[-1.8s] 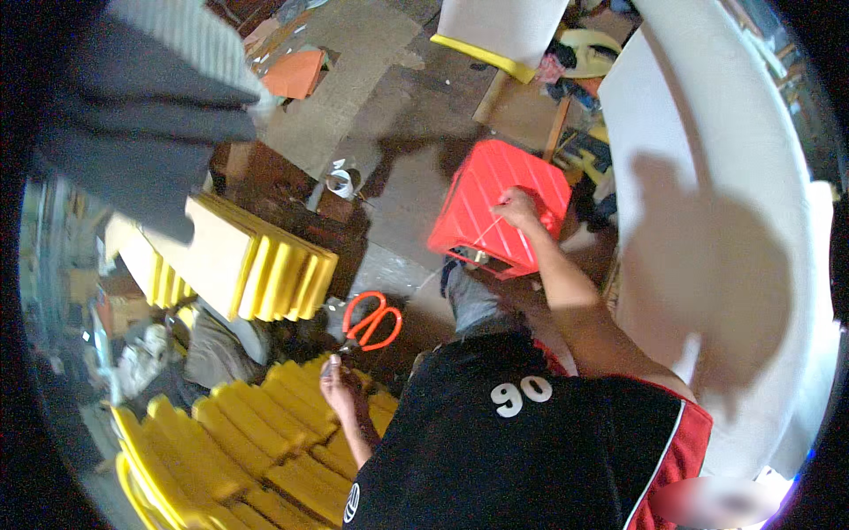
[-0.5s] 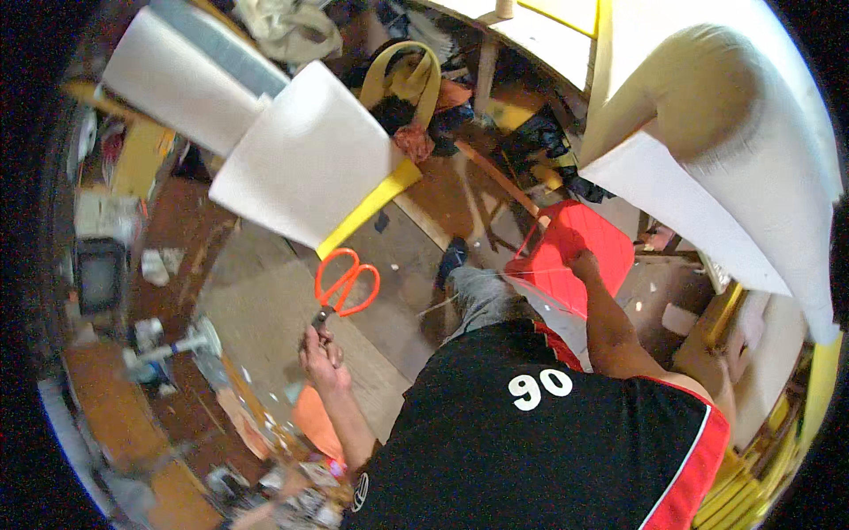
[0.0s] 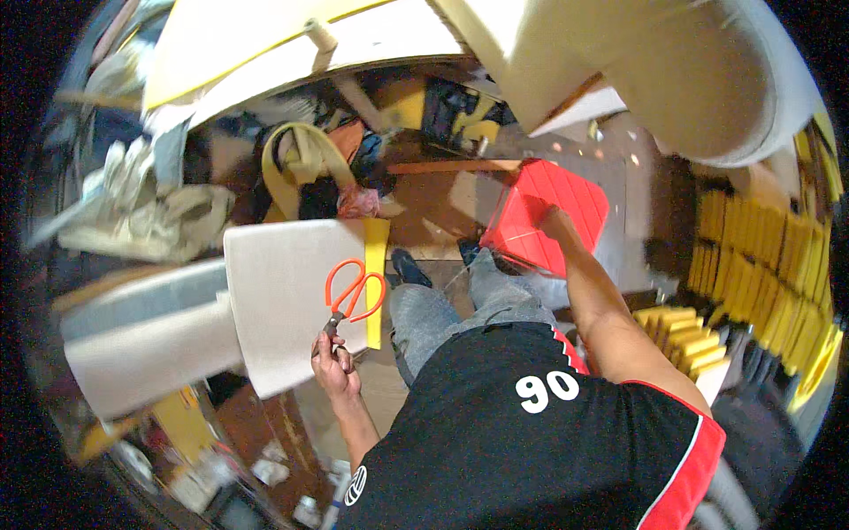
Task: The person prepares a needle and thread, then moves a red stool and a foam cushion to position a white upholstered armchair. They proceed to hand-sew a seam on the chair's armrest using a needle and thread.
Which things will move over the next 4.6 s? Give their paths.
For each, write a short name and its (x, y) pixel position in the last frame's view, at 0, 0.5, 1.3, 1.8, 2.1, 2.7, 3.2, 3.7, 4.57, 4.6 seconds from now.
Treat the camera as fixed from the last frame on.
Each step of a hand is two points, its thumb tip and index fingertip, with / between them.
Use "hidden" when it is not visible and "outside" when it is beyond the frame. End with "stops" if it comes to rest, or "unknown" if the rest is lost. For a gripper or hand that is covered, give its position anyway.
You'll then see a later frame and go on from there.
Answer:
red plastic stool: (547, 219) (504, 242) (482, 211) stops
red-handled scissors: (350, 299) (343, 242) (363, 247) (372, 57) (388, 35) stops
length of beige thread: (491, 254) (435, 262) (430, 268) (445, 213) (456, 172) (452, 134) (452, 164) (450, 169) (492, 220) (493, 220)
left hand: (318, 335)/(329, 334) (305, 256)/(310, 263) (309, 258)/(317, 261) (340, 77)/(349, 80) (365, 53)/(371, 57) (347, 57)/(337, 49) (367, 73)/(365, 62) (342, 154)/(334, 144) (487, 221)/(491, 221) (489, 221)/(493, 220)
right hand: (530, 223)/(543, 215) (489, 255)/(504, 251) (486, 283)/(492, 286) (562, 312)/(563, 315) (531, 302)/(536, 306) (570, 236)/(574, 239) (521, 225)/(524, 225) (525, 208)/(526, 202) (505, 236)/(504, 227) (508, 237)/(507, 228)

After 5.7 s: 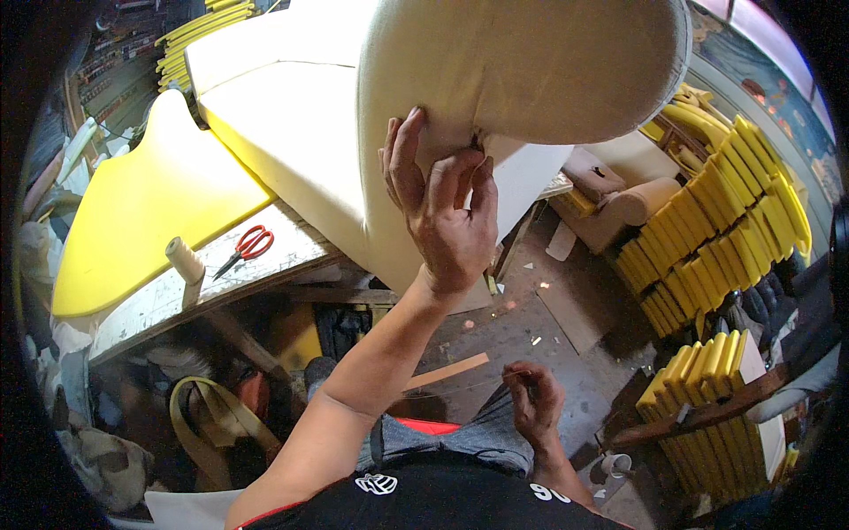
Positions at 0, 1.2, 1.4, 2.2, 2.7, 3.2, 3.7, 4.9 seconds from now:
length of beige thread: hidden (521, 246) (521, 244) (515, 252) (513, 253) (507, 252) (504, 258) (512, 265)
left hand: (485, 175)/(473, 164) (468, 177)/(484, 159) (470, 173)/(485, 163) (483, 179)/(499, 159) (481, 182)/(498, 162) (482, 183)/(497, 158) (475, 184)/(492, 160) (475, 180)/(491, 155)
right hand: (512, 380)/(514, 371) (524, 207)/(540, 194) (518, 209)/(528, 193) (519, 193)/(532, 185) (520, 193)/(533, 188) (513, 196)/(525, 184) (519, 200)/(524, 186) (516, 202)/(523, 192)

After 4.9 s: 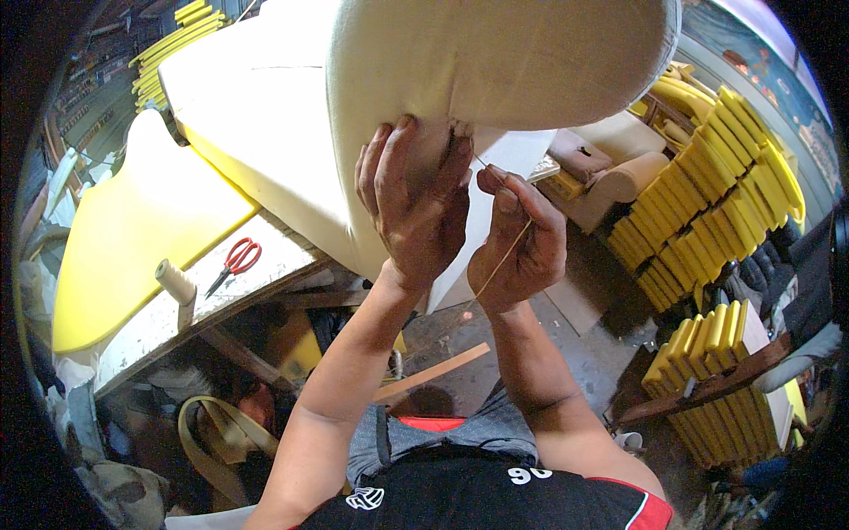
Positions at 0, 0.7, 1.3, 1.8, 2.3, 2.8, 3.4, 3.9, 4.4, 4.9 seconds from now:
length of beige thread: (503, 260) (499, 249) (498, 250) (492, 250) (490, 251) (487, 253) (526, 258) (514, 244) (518, 231) (541, 207)
curved sewing needle: (479, 159) (479, 150) (480, 155) (477, 152) (478, 143) (477, 154) (504, 142) (486, 132) (491, 126) (498, 123)
right hand: (501, 193)/(508, 182) (503, 183)/(510, 172) (504, 184)/(511, 173) (500, 191)/(508, 174) (502, 189)/(507, 172) (492, 191)/(497, 175) (535, 181)/(545, 171) (506, 178)/(510, 171) (514, 164)/(515, 153) (541, 147)/(535, 136)

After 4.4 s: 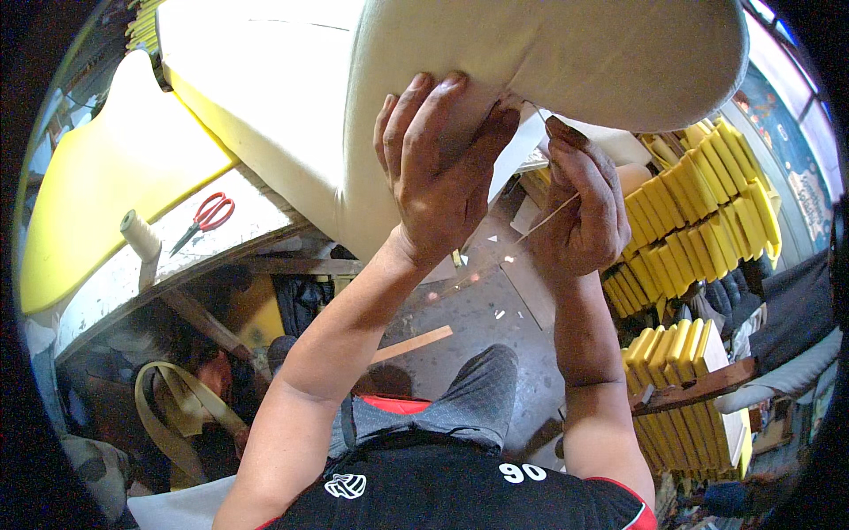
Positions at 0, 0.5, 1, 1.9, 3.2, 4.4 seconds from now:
length of beige thread: (544, 221) (566, 201) (570, 188) (555, 194) stops
right hand: (549, 152)/(558, 142) (575, 141)/(575, 130) (581, 139)/(573, 127) (573, 143)/(564, 123) (572, 142)/(573, 125) (558, 131)/(561, 121)

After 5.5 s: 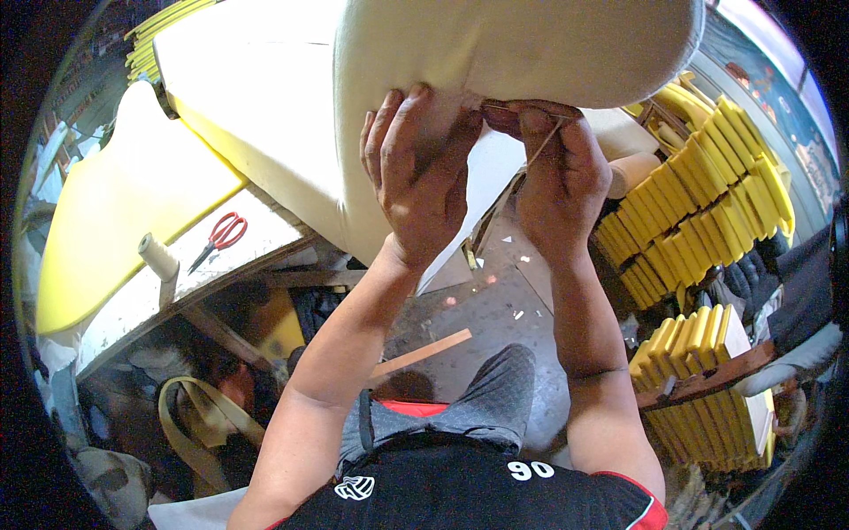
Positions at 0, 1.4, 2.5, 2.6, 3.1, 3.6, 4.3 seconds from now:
length of beige thread: (541, 148) (380, 150) (397, 238) (371, 239) (338, 262) (355, 298) (464, 156)
left hand: (456, 144)/(478, 121) (333, 199)/(323, 192) (373, 316)/(395, 297) (348, 303)/(359, 293) (310, 315)/(316, 313) (330, 324)/(331, 319) (435, 181)/(456, 157)
right hand: (531, 115)/(514, 108) (474, 192)/(458, 160) (493, 388)/(481, 389) (496, 379)/(486, 379) (443, 378)/(430, 372) (429, 389)/(416, 380) (516, 335)/(508, 319)

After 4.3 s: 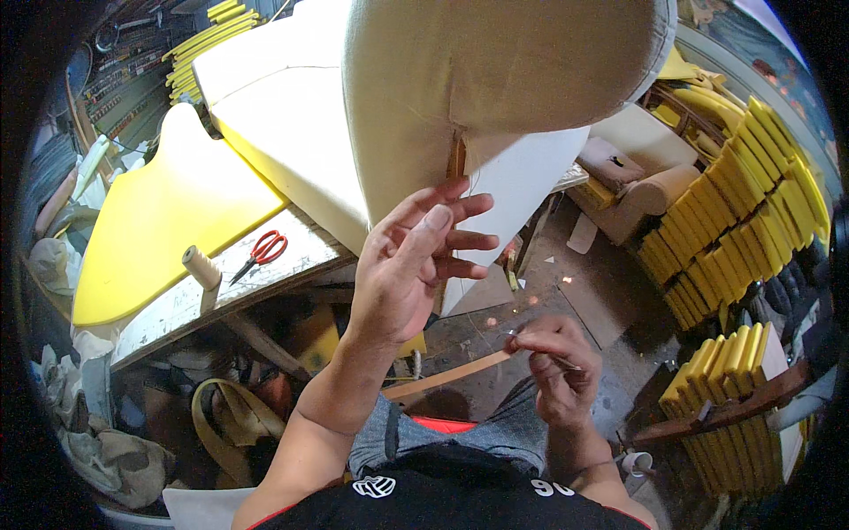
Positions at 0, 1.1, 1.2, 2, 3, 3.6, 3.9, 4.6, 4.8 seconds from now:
length of beige thread: (470, 183) (461, 165) (460, 166) (432, 202) (439, 265) (365, 255) (366, 261) (441, 303) (429, 302)
left hand: (438, 209)/(464, 184) (452, 195)/(468, 191) (450, 195)/(468, 191) (380, 225)/(381, 202) (330, 360)/(337, 352) (339, 130)/(384, 94) (320, 93)/(364, 63) (320, 176)/(346, 166) (341, 195)/(359, 186)
right hand: (525, 357)/(516, 342) (500, 207)/(504, 187) (497, 206)/(501, 185) (490, 206)/(487, 176) (396, 408)/(368, 384) (408, 422)/(393, 401) (418, 422)/(401, 405) (622, 386)/(617, 385) (613, 393)/(610, 394)

